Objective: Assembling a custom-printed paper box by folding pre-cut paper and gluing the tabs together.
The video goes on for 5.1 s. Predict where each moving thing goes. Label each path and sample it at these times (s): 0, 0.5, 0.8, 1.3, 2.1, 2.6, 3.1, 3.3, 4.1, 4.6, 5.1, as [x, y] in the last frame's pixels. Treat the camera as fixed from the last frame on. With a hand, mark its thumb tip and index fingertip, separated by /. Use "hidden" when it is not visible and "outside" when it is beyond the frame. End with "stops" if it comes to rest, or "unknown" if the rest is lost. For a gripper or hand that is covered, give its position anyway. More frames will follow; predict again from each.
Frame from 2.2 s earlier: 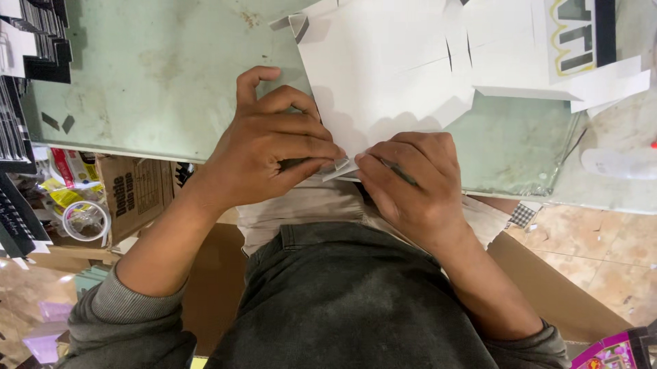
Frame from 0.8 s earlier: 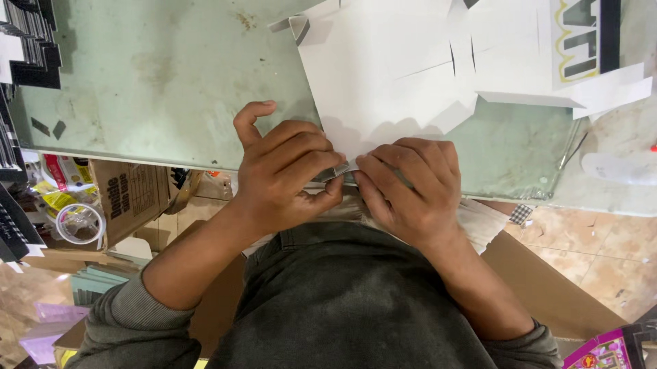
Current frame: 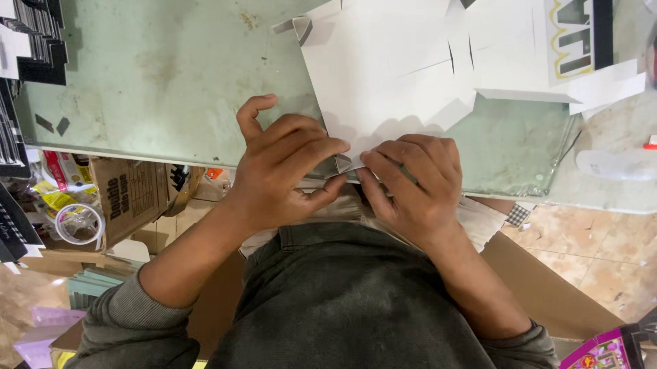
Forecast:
printed chocolate cookie paper box: [454, 68] [453, 66] [453, 67] [456, 62] [455, 60] hidden outside outside [405, 121] hidden hidden
left hand: [346, 163]/[342, 154] [349, 158]/[344, 151] [354, 174]/[343, 144] [327, 166]/[295, 84] [256, 9]/outside unknown
right hand: [362, 158]/[367, 156] [361, 161]/[366, 153] [363, 165]/[369, 153] [431, 163]/[449, 147] [493, 166]/[509, 143] unknown

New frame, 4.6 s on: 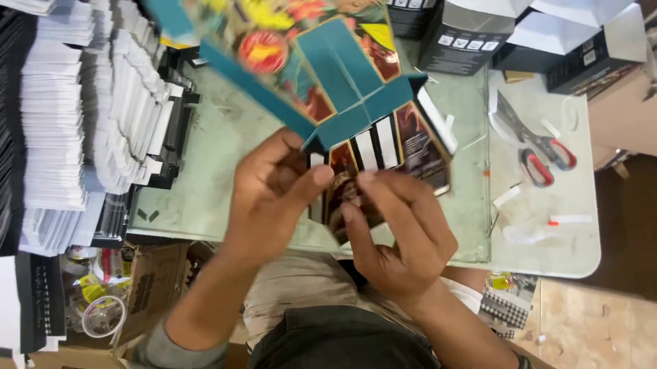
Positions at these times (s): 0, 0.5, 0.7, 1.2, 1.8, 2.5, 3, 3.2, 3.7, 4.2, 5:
printed chocolate cookie paper box: [344, 108] [319, 108] [291, 122] [297, 122] [297, 125] [289, 148] [298, 147] [307, 142] [316, 138] [326, 139] [347, 112]
left hand: [330, 168]/[333, 133] [337, 187]/[334, 156] [339, 192]/[331, 170] [323, 189]/[317, 144] [324, 197]/[311, 167] [301, 208]/[285, 164] [314, 207]/[291, 160] [318, 208]/[299, 172] [321, 196]/[310, 184] [285, 132]/[195, 50] [358, 166]/[335, 133]
right hand: [352, 201]/[363, 180] [362, 191]/[384, 156] [357, 192]/[378, 158] [342, 193]/[363, 153] [368, 177]/[390, 140] [319, 192]/[321, 168] [317, 200]/[328, 160] [321, 200]/[324, 174] [333, 191]/[333, 190] [380, 164]/[386, 170] [377, 164]/[390, 126]

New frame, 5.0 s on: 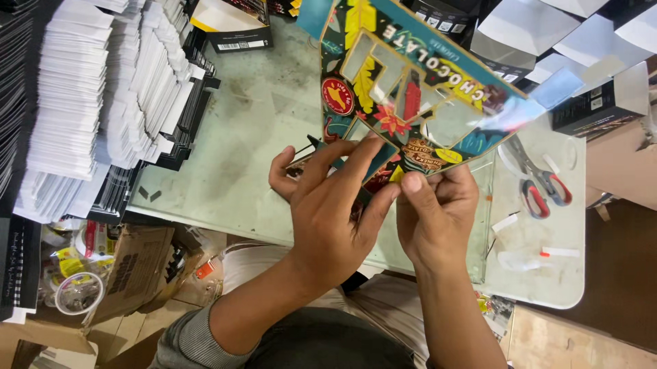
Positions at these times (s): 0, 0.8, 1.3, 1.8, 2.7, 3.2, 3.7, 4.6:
printed chocolate cookie paper box: [385, 123] [345, 109] [388, 114] [410, 119] [347, 144] [325, 145] [333, 136] [291, 147]
left hand: [394, 177]/[378, 142] [368, 144]/[359, 113] [358, 183]/[344, 153] [369, 183]/[354, 148] [348, 205]/[346, 180] [354, 216]/[364, 191] [353, 204]/[339, 176] [344, 211]/[332, 165]
right hand: [409, 178]/[424, 142] [362, 207]/[369, 183] [384, 186]/[397, 172] [385, 186]/[396, 156] [385, 201]/[401, 160] [379, 196]/[408, 164] [386, 203]/[390, 189] [349, 208]/[356, 175]

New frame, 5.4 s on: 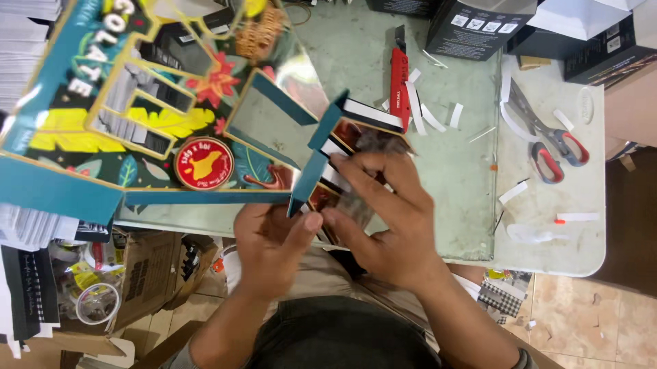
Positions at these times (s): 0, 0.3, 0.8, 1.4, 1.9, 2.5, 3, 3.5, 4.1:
printed chocolate cookie paper box: [262, 138] [249, 165] [280, 135] [295, 151] [289, 161] [293, 184] [295, 174] [303, 164] [292, 145]
left hand: [312, 212]/[303, 183] [319, 212]/[320, 197] [319, 210]/[315, 191] [323, 212]/[313, 197] [303, 217]/[285, 181] [317, 258]/[334, 199] [332, 271]/[330, 195] [336, 228]/[304, 185] [317, 198]/[315, 184]
right hand: [325, 207]/[336, 159] [327, 209]/[338, 176] [342, 195]/[331, 177] [340, 194]/[335, 184] [391, 191]/[395, 160] [381, 206]/[388, 191] [396, 211]/[404, 193] [406, 209]/[415, 193] [400, 204]/[411, 170]

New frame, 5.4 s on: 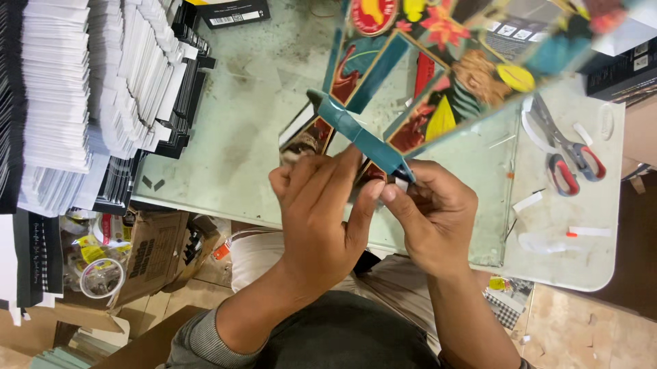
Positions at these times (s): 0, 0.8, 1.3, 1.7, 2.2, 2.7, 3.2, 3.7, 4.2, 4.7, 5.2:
printed chocolate cookie paper box: [395, 113] [362, 122] [333, 109] [331, 106] [350, 135] [348, 142] [348, 138] [359, 128] [346, 139] [265, 114] [337, 185]
red utility knife: [424, 74] [424, 74] [424, 74] [424, 74] [424, 74] [424, 74] [424, 74] [424, 74] [424, 74] [424, 74] [475, 101]
white tape backing strip: hidden hidden hidden [339, 174] [356, 197] [373, 203] [393, 209] [392, 194] [396, 187] [276, 182] [352, 251]
left hand: [378, 187]/[363, 149] [367, 188]/[363, 174] [308, 151]/[264, 87] [331, 176]/[283, 124] [339, 210]/[340, 129] [316, 205]/[350, 156] [347, 215]/[350, 185] [359, 205]/[357, 172] [360, 198]/[349, 159] [228, 179]/[201, 140] [319, 227]/[333, 196]
right hand: [384, 186]/[391, 176] [397, 178]/[408, 173] [429, 143]/[462, 102] [337, 190]/[370, 140] [344, 202]/[357, 143] [376, 215]/[355, 193] [370, 205]/[364, 193] [364, 186]/[383, 163] [372, 193]/[382, 172] [449, 97]/[460, 86] [471, 125]/[473, 89]

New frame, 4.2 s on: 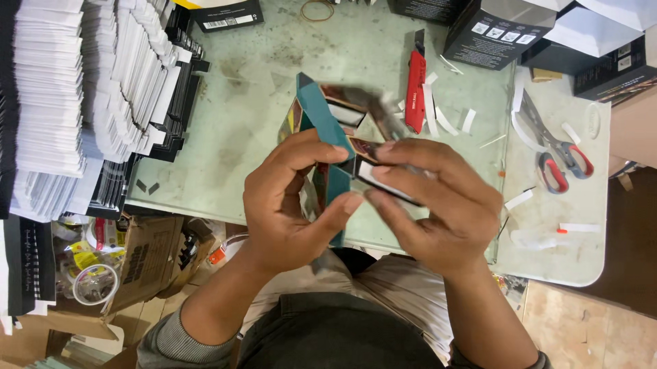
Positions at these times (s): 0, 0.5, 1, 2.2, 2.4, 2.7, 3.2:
printed chocolate cookie paper box: [339, 138] [259, 115] [331, 184] [364, 185] [271, 117] [322, 152] [379, 135]
red utility knife: [416, 87] [416, 87] [469, 100] [497, 226] [485, 207] [475, 192] [493, 188]
white tape backing strip: [388, 184] [271, 182] [347, 248] [371, 303] [506, 238] hidden hidden
left hand: [354, 196]/[342, 158] [223, 179]/[196, 142] [314, 226]/[328, 195] [321, 221]/[333, 192] [244, 154]/[248, 120] [298, 186]/[312, 158] [363, 217]/[395, 146]
right hand: [365, 191]/[374, 170] [440, 98]/[450, 87] [461, 125]/[462, 90] [395, 314]/[427, 282] [487, 199]/[491, 199] [414, 144]/[428, 138] [357, 207]/[380, 147]

